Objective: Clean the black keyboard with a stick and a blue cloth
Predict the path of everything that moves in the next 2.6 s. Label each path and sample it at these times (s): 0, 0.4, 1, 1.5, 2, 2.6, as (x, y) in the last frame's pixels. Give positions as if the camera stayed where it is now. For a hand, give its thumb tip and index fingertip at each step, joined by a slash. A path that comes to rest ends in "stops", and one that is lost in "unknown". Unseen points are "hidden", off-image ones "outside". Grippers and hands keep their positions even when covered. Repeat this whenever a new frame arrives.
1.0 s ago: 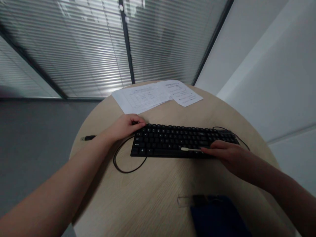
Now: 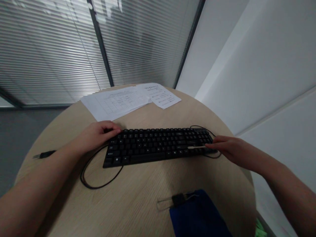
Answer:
white cleaning stick: (192, 147) (196, 145) (198, 140) (144, 149) (115, 153) (144, 149)

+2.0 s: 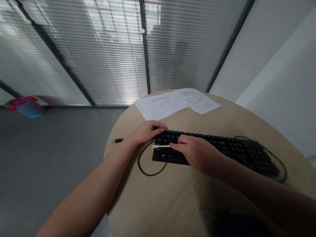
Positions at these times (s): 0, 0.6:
white cleaning stick: (162, 146) (185, 148)
right hand: (181, 150)/(170, 147) (209, 152)/(193, 150)

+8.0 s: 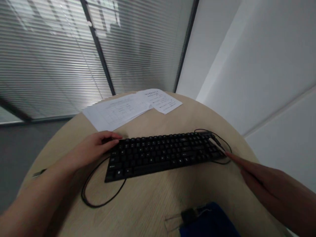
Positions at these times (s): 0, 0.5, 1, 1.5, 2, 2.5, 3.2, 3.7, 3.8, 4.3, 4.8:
white cleaning stick: (219, 147) (165, 146) (172, 135) (169, 140) (168, 138) (161, 138) (152, 137) (152, 135) (152, 135) (150, 129) (150, 133)
left hand: (119, 141)/(122, 140) (114, 138)/(116, 139) (105, 129)/(111, 140) (104, 137)/(109, 137) (109, 134)/(109, 136) (109, 135)/(110, 136) (107, 133)/(109, 134) (107, 133)/(110, 134) (107, 133)/(110, 134) (114, 139)/(118, 137) (114, 139)/(118, 137)
right hand: (241, 172)/(223, 154) (187, 148)/(174, 148) (186, 133)/(179, 137) (185, 139)/(176, 139) (184, 138)/(176, 142) unknown

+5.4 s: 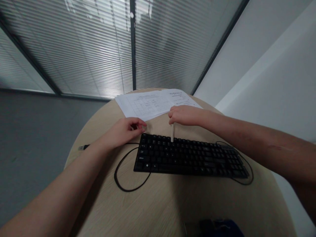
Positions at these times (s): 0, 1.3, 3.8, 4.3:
white cleaning stick: (173, 132) (174, 131) (204, 147) (157, 144)
left hand: (145, 130)/(146, 128) (145, 128)/(146, 126) (144, 129)/(144, 131) (146, 137)/(148, 137)
right hand: (173, 121)/(171, 124) (175, 120)/(172, 124) (220, 159)/(211, 148) (180, 151)/(166, 146)

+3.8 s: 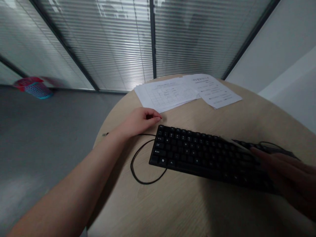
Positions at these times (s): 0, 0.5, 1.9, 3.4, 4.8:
white cleaning stick: (238, 145) (174, 137) (237, 147) (172, 142) (275, 155)
left hand: (160, 120)/(161, 121) (162, 128)/(164, 128) (164, 125)/(162, 126) (162, 127)/(164, 128) (162, 126)/(162, 127)
right hand: (264, 166)/(249, 149) (203, 148)/(185, 140) (281, 159)/(250, 150) (199, 150)/(181, 144) outside/(288, 159)

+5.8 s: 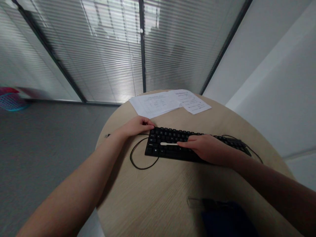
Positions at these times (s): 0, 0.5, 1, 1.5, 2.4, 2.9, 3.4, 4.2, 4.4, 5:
white cleaning stick: (170, 144) (198, 147) (221, 149) (215, 142) (179, 149) (211, 152) (238, 147) (236, 142) (242, 143) (257, 142)
right hand: (192, 146)/(177, 145) (223, 151)/(206, 148) (247, 154)/(227, 151) (241, 149)/(224, 144) (203, 152)/(186, 150) (237, 156)/(219, 154) (264, 156)/(245, 149) (258, 147)/(244, 142) (262, 147)/(249, 144) (278, 149)/(265, 144)

